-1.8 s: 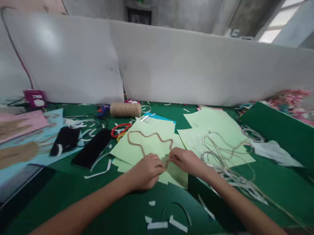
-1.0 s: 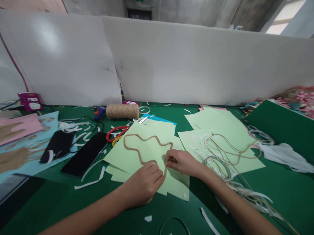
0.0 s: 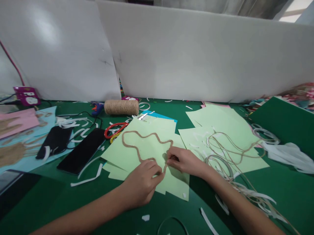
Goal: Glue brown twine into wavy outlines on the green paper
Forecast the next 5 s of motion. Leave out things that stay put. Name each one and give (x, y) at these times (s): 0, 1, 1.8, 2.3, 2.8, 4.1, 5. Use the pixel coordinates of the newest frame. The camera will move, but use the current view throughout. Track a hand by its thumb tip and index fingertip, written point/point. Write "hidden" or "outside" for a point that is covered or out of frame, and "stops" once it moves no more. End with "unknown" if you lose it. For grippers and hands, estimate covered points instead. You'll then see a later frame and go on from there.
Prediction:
length of brown twine: (166, 161) (167, 160) (169, 158) (169, 152) (173, 151) (184, 157) (185, 164)
left hand: (153, 181)/(166, 178) (154, 185)/(167, 178) (154, 181)/(166, 179) (168, 167)/(168, 164) (170, 164)/(169, 160) (167, 162)/(168, 162) (164, 162)/(175, 163)
right hand: (170, 162)/(171, 161) (170, 162)/(172, 161) (172, 155)/(173, 156) (174, 155)/(177, 155) (177, 152)/(180, 153) (189, 160)/(193, 165) (199, 173)/(184, 166)

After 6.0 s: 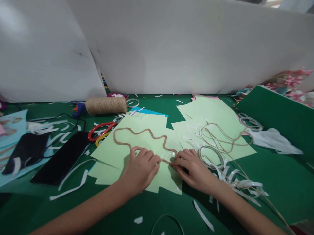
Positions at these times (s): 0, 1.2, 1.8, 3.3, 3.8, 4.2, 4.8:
light green paper sheet with twine outline: (141, 146) (139, 147) (144, 151) (136, 146) stops
length of brown twine: (172, 163) (167, 175) (167, 175) (147, 173) (161, 164) (169, 154) (145, 159)
left hand: (156, 162)/(157, 161) (154, 166)/(156, 171) (147, 171)/(154, 169) (133, 175)/(135, 175) (134, 175)/(135, 176) (134, 175)/(136, 175) (134, 172)/(133, 174)
right hand: (177, 165)/(175, 169) (168, 147)/(162, 143) (164, 131)/(165, 133) (158, 172)/(157, 173) (184, 153)/(190, 156) (199, 128)/(197, 130) (148, 166)/(148, 169)

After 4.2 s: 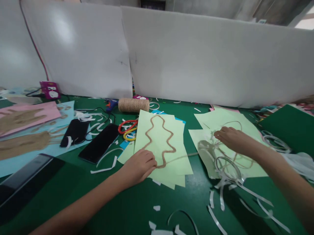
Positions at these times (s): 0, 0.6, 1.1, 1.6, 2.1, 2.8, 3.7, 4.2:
length of brown twine: (189, 155) (170, 153) (167, 153) (166, 156) (164, 161) (164, 155) (162, 151) (163, 151)
left hand: (155, 167)/(156, 168) (155, 164)/(153, 166) (153, 169)/(154, 169) (154, 172)/(156, 170) (159, 173)/(163, 172) (157, 175)/(164, 167) (159, 175)/(167, 164) (158, 170)/(166, 165)
right hand: (218, 137)/(215, 138) (167, 162)/(166, 165) (166, 165)/(163, 167) (168, 167)/(164, 168) (171, 163)/(164, 167) (167, 151)/(169, 151) (163, 150)/(163, 150) (163, 149)/(163, 150)

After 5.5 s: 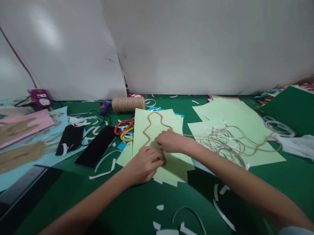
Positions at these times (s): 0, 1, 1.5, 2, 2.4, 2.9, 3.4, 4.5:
left hand: (157, 166)/(163, 165) (160, 161)/(162, 165) (161, 161)/(163, 163) (161, 163)/(163, 162) (162, 163)/(162, 163) (163, 163)/(162, 163) (161, 161)/(161, 160) (159, 163)/(164, 164)
right hand: (163, 146)/(162, 147) (164, 144)/(162, 147) (163, 144)/(163, 146) (163, 144)/(163, 146) (166, 144)/(166, 146) (170, 143)/(169, 146) (170, 145)/(170, 147) (163, 143)/(164, 145)

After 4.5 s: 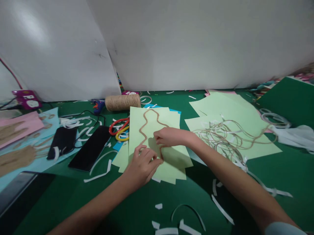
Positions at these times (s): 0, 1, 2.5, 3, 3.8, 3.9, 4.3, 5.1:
length of brown twine: (160, 146) (159, 145) (169, 139) (170, 140) (172, 145) stops
left hand: (156, 162)/(162, 162) (158, 164)/(163, 162) (162, 157)/(158, 148) (162, 157)/(158, 148) (161, 155)/(163, 148) (161, 155)/(163, 148) (161, 150)/(163, 149) (166, 148)/(170, 146)
right hand: (160, 141)/(161, 143) (157, 143)/(158, 140) (172, 138)/(173, 141) (174, 139)/(176, 141) (176, 144)/(174, 146) stops

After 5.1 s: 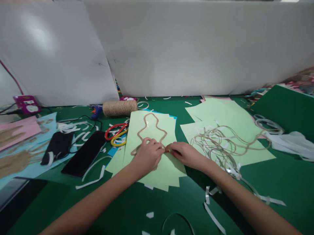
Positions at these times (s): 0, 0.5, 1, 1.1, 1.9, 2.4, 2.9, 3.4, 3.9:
light green paper sheet with twine outline: (153, 142) (153, 142) (153, 142) (153, 143) (157, 146) (161, 150) stops
length of brown twine: (167, 150) (168, 149) (168, 150) (167, 150) (169, 155) (164, 164) (163, 158) (163, 155) (163, 155)
left hand: (161, 154)/(165, 152) (162, 155)/(168, 153) (162, 155)/(167, 153) (161, 154)/(166, 152) (156, 160)/(163, 157) (154, 165)/(160, 162) (157, 167)/(161, 166) (156, 170)/(163, 166) (158, 171)/(164, 164)
right hand: (172, 151)/(168, 153) (174, 148)/(169, 150) (172, 153)/(167, 151) (173, 153)/(167, 151) (179, 161)/(169, 155) (174, 174)/(168, 174) (168, 154)/(166, 157) (165, 151)/(164, 154) (165, 150)/(164, 154)

